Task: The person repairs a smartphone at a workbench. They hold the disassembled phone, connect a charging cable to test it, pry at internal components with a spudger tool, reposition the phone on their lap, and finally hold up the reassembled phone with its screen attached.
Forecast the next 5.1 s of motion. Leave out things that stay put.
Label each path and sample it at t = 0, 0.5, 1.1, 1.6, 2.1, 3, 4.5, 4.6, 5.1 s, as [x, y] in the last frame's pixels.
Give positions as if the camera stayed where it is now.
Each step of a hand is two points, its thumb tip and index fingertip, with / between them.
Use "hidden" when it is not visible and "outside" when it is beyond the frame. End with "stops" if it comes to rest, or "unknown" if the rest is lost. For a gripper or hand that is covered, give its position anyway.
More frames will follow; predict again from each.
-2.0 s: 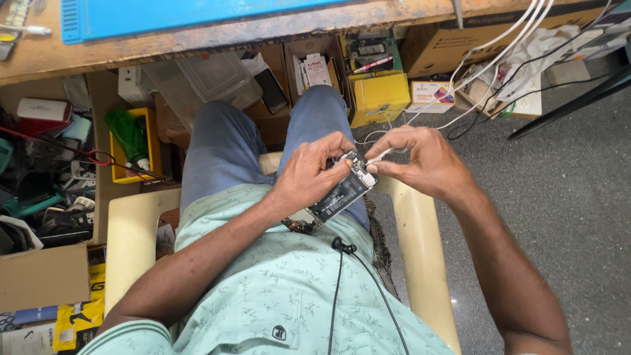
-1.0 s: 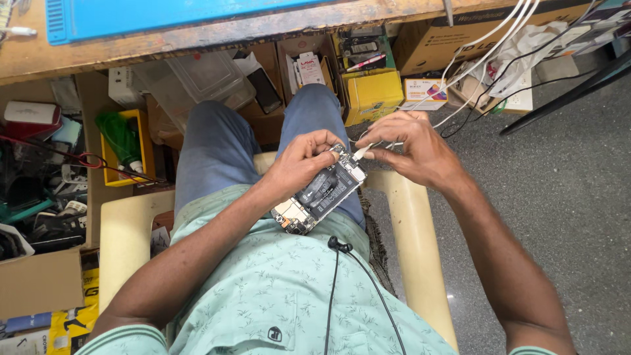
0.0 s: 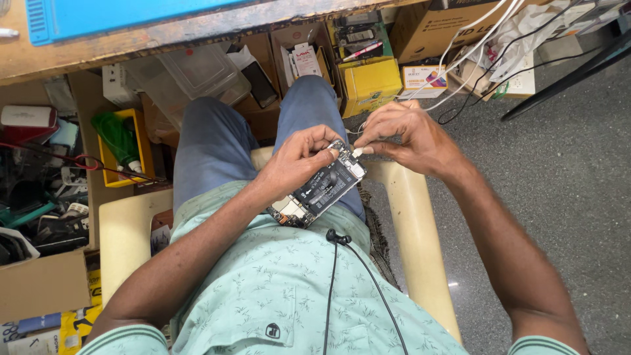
white charging cable: [430, 108] [425, 110] [425, 110] [425, 110] [425, 110] [430, 113] [423, 141] [432, 159] [421, 122]
left hand: [336, 154]/[343, 151] [331, 149]/[335, 146] [338, 144]/[342, 141] [338, 144]/[343, 142] [335, 148]/[339, 143] [341, 162]/[344, 156] [341, 166]/[345, 165] stops
right hand: [364, 157]/[357, 145] [383, 132]/[387, 128] [351, 150]/[350, 156] [367, 160]/[349, 144] [372, 150]/[367, 122] [363, 167]/[360, 155] [412, 111]/[410, 98] [407, 135]/[400, 119] [374, 154]/[367, 137]

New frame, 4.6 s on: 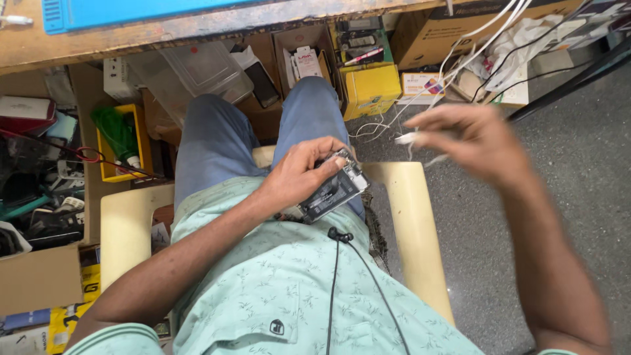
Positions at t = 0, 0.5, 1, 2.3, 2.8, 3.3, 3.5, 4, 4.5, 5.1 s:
disassembled smartphone: [326, 191] [326, 190] [325, 191] [329, 199] [332, 197] [330, 200] [328, 192] [313, 179] [313, 188] [312, 188]
white charging cable: [434, 161] [424, 124] [432, 128] [411, 129] [411, 135] [408, 134] [414, 126] [383, 119] stops
left hand: [343, 164]/[348, 163] [341, 162]/[345, 162] [340, 164]/[348, 162] [343, 188]/[351, 169] [347, 189]/[352, 171] [349, 190]/[353, 170] [349, 181]/[348, 162] [337, 149]/[339, 133] [335, 155]/[333, 138] [335, 155]/[333, 138]
right hand: [411, 136]/[404, 121] [377, 154]/[371, 137] [371, 165]/[365, 150] [370, 185]/[362, 172] [379, 181]/[366, 171] [376, 186]/[368, 174] [371, 169]/[366, 152] [362, 152]/[358, 145] [344, 152]/[342, 146] [342, 154]/[340, 150]

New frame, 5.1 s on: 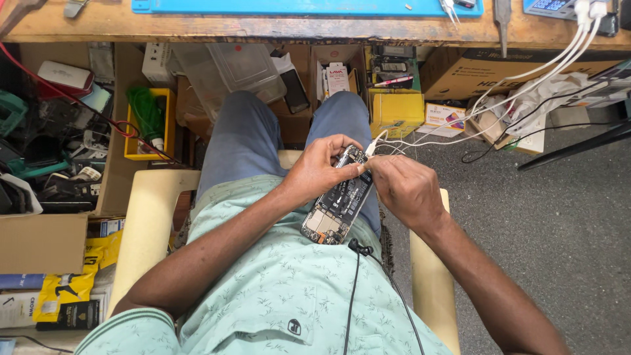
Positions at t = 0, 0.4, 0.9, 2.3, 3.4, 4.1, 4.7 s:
disassembled smartphone: [338, 197] [343, 197] [349, 194] [300, 194] [303, 205] stops
white charging cable: [434, 143] [434, 143] [447, 145] [419, 149] stops
long metal tweezers: [449, 10] [449, 10] [449, 10] outside [412, 150] [413, 165] [396, 153]
left hand: [366, 169]/[366, 152] [368, 173]/[370, 152] [375, 178]/[384, 152] [329, 177]/[330, 173] [332, 193]/[339, 187] stops
right hand: [374, 169]/[373, 165] [395, 152]/[393, 141] [405, 165]/[393, 151] [450, 11]/outside [368, 169]/[377, 151] [365, 174]/[377, 161] [371, 165]/[374, 153]

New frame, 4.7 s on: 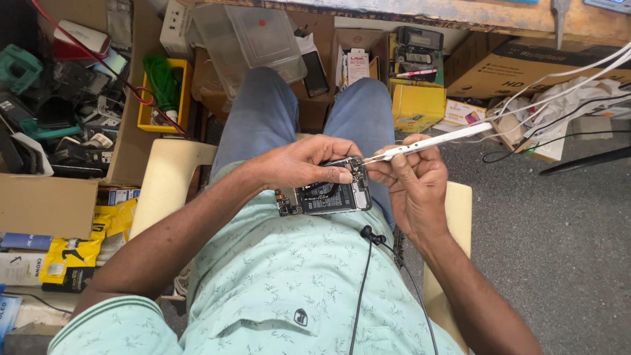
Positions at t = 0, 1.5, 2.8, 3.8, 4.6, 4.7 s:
disassembled smartphone: [323, 191] [333, 176] [339, 186] [360, 178] stops
long metal tweezers: [429, 143] [447, 167] [451, 182] [453, 185] [403, 166] [401, 166]
left hand: [352, 182]/[361, 175] [355, 137]/[362, 128] [358, 140]/[366, 132] [370, 149]/[370, 125] [356, 148]/[368, 133] [355, 148]/[368, 133]
right hand: [399, 154]/[402, 143] [399, 152]/[408, 145] [402, 160]/[412, 155] [427, 152]/[427, 135] [385, 156]/[386, 139] [385, 156]/[387, 138]

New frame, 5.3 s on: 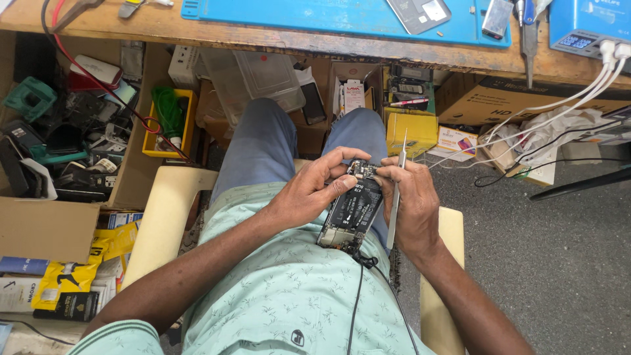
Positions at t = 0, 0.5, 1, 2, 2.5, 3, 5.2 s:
long metal tweezers: [396, 192] [396, 193] [397, 197] [395, 199] [406, 194] [399, 201] [363, 151]
left hand: [354, 179]/[366, 160] [354, 179]/[367, 163] [354, 168]/[367, 168] [354, 166]/[364, 170] [355, 163]/[364, 168] [350, 162]/[363, 167] unknown
right hand: [378, 179]/[384, 169] [380, 181]/[383, 168] [382, 187]/[383, 173] [382, 185]/[381, 173] [378, 180]/[381, 166] [383, 184]/[380, 177] [361, 181]/[361, 171]

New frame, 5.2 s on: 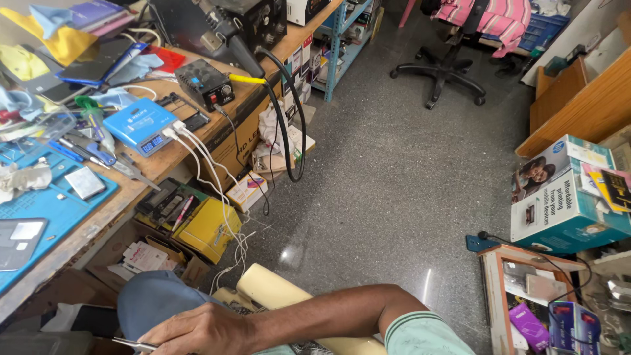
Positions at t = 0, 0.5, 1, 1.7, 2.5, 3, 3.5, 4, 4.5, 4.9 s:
long metal tweezers: [138, 344] [169, 351] outside [211, 329] [207, 335] [206, 342] [192, 350] stops
right hand: outside/[161, 353] outside outside [184, 342]/[172, 343] [180, 351]/[169, 349] outside [182, 351]/outside [184, 353]/outside [188, 346]/outside [187, 349]/outside

